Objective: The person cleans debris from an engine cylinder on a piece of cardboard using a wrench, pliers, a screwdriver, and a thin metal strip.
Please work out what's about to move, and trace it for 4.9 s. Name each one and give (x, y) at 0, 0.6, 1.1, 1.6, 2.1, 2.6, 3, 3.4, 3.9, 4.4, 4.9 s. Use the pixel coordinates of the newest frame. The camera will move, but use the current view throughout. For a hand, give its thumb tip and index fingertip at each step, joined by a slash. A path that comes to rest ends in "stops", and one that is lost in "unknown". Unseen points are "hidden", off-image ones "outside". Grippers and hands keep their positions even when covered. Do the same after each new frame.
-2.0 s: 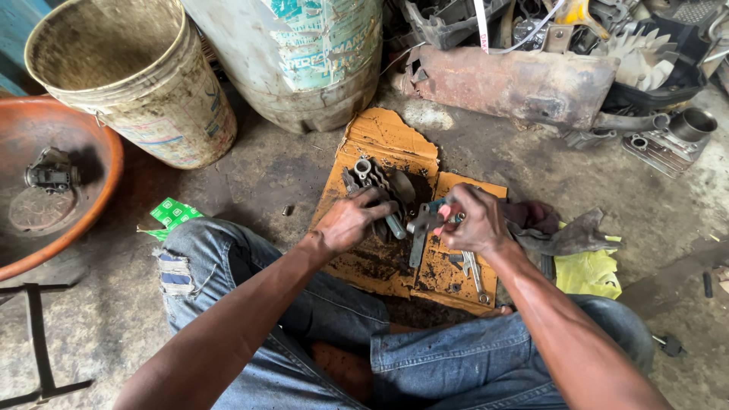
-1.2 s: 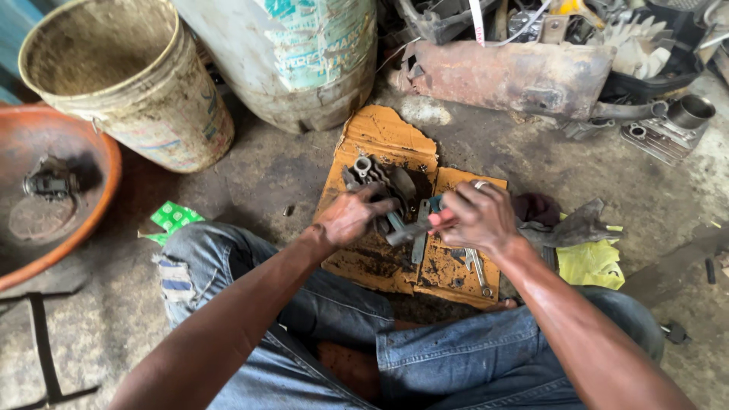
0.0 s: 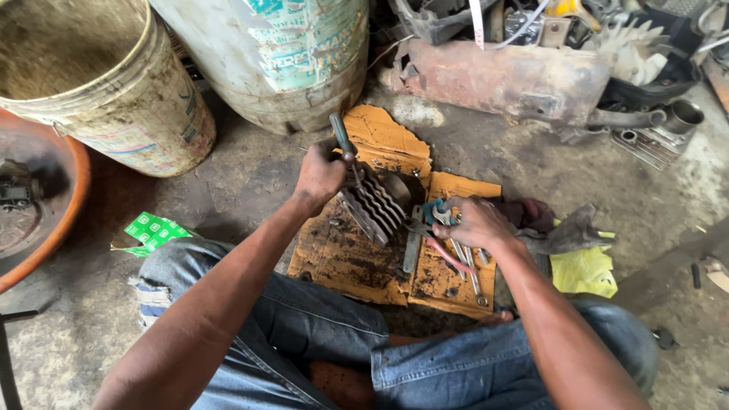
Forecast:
finned engine cylinder: (376, 205) (377, 203) (372, 206) (392, 210) (395, 196) (375, 201) (383, 206) (376, 208) (383, 200) (382, 199) (391, 207)
green-handled screwdriver: (346, 148) (411, 154) (364, 168) (371, 152) (475, 150) (436, 244) stops
small blue brush: (433, 211) (433, 211) (433, 211) (433, 211) (433, 211) (433, 211) (433, 211) (432, 206) (458, 184) (428, 158) (454, 178)
steel open-ended wrench: (456, 244) (456, 244) (456, 244) (456, 244) (456, 244) (456, 244) (466, 244) (467, 251) (471, 234) stops
left hand: (354, 155)/(360, 152) (365, 204)/(373, 144) (360, 219)/(376, 160) (375, 217)/(379, 182) (398, 207)/(386, 164) (366, 168)/(355, 183) (366, 174)/(356, 194) (377, 177)/(366, 179) (386, 167)/(369, 180) (383, 165)/(377, 159) (409, 177)/(408, 172)
right hand: (439, 238)/(448, 212) (413, 148)/(409, 150) (362, 173)/(361, 167) (377, 167)/(367, 162) (467, 147)/(472, 153) (466, 212)/(461, 204) (443, 209)/(442, 200) (444, 218)/(450, 215) (463, 193)/(460, 183) (433, 185)/(420, 156) (443, 181)/(446, 179)

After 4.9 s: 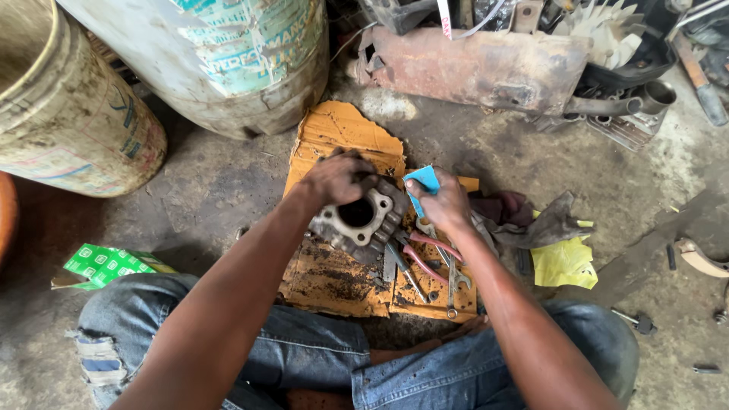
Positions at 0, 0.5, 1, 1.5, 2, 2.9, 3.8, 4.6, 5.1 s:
small blue brush: (420, 186) (412, 182) (409, 196) (434, 181) (415, 196) (422, 193) (415, 198) (419, 189) (414, 192)
left hand: (374, 182)/(373, 174) (387, 181)/(372, 164) (384, 177)/(369, 166) (384, 178)/(369, 164) stops
right hand: (410, 184)/(414, 181) (399, 190)/(432, 171) (411, 204)/(422, 184) (418, 190)/(429, 176) (408, 201)/(424, 185) (415, 204)/(427, 184) (402, 204)/(415, 182) (413, 200)/(421, 194) (406, 190)/(422, 188)

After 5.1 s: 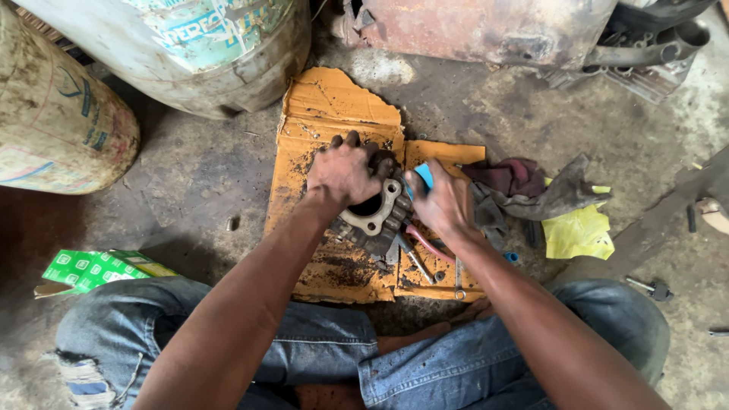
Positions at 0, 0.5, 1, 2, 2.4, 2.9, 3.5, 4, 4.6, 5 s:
small blue brush: (420, 178) (421, 180) (420, 172) (413, 176) (429, 162) (427, 160) (437, 152) (404, 181) (395, 172) (396, 162)
left hand: (390, 163)/(374, 149) (391, 160)/(375, 146) (389, 160)/(372, 150) (393, 162)/(378, 146) (393, 162)/(379, 146) (390, 164)/(377, 149) (383, 172)/(376, 167) (371, 169)/(353, 142) stops
right hand: (411, 170)/(427, 166) (407, 170)/(423, 161) (419, 183)/(422, 166) (436, 177)/(415, 159) (439, 185)/(417, 159) (436, 175)/(412, 147) (438, 171)/(439, 143) (395, 191)/(405, 167) (395, 174)/(402, 161) (391, 155)/(403, 153)

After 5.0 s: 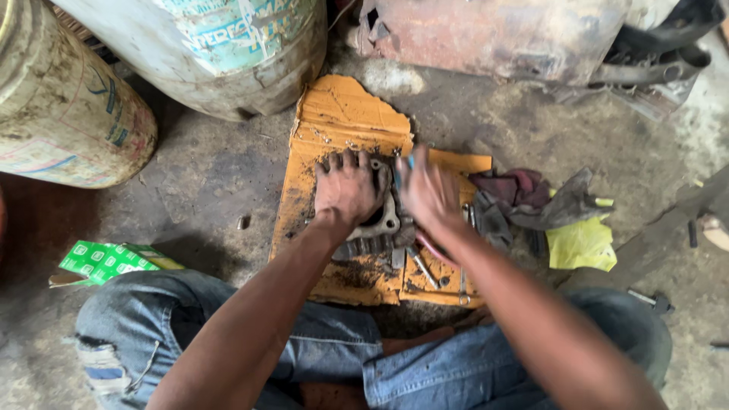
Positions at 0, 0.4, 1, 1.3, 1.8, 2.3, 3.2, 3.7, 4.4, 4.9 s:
small blue brush: (406, 169) (402, 163) (397, 154) (394, 150) (390, 154) (395, 154) (396, 163) (421, 176) (456, 194) (451, 190)
left hand: (383, 172)/(360, 145) (385, 174)/(359, 149) (386, 171)/(359, 149) (387, 171)/(360, 151) (382, 169)/(355, 153) (384, 169)/(359, 152) (388, 171)/(360, 152) (382, 175)/(360, 150) (389, 169)/(359, 149) (363, 168)/(339, 159)
right hand: (401, 161)/(412, 160) (397, 153)/(409, 153) (403, 163)/(415, 163) (407, 147)/(411, 139) (401, 153)/(405, 152) (404, 143)/(400, 155) (410, 164)/(413, 149) (417, 201)/(411, 169) (470, 209)/(453, 178) (431, 203)/(423, 202)

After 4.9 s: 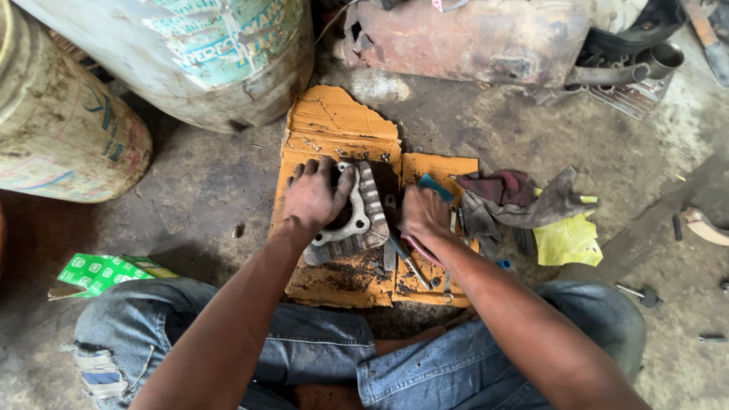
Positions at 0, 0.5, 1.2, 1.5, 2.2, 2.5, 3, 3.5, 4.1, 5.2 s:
thin flat metal strip: (390, 237) (401, 201) (405, 120) (386, 112) (384, 118) (401, 119) (386, 132) (394, 131) (397, 141) (407, 144)
left hand: (350, 171)/(327, 164) (364, 173)/(338, 160) (370, 175)/(346, 156) (392, 202)/(350, 153) stops
right hand: (420, 205)/(413, 204) (415, 178)/(410, 178) (394, 161)/(397, 155) (383, 159)/(392, 143) (387, 161)/(385, 148) (400, 162)/(400, 153) (395, 167)/(390, 159) (395, 163)/(396, 156) stops

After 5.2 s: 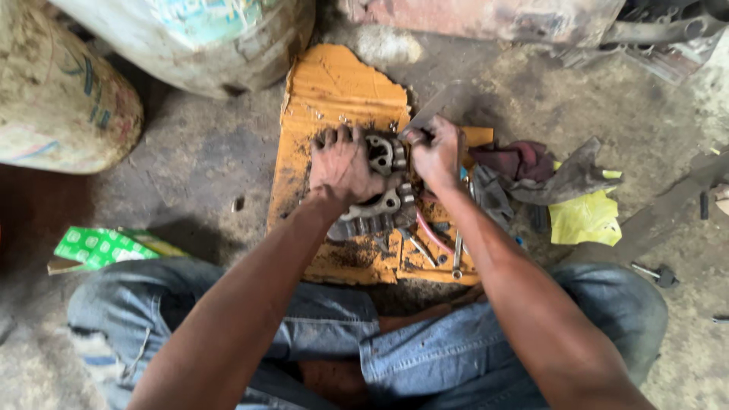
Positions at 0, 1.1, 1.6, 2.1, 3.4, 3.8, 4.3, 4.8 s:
thin flat metal strip: (423, 116) (412, 115) (412, 116) (405, 115) (406, 105) (415, 113) (407, 108) (409, 109)

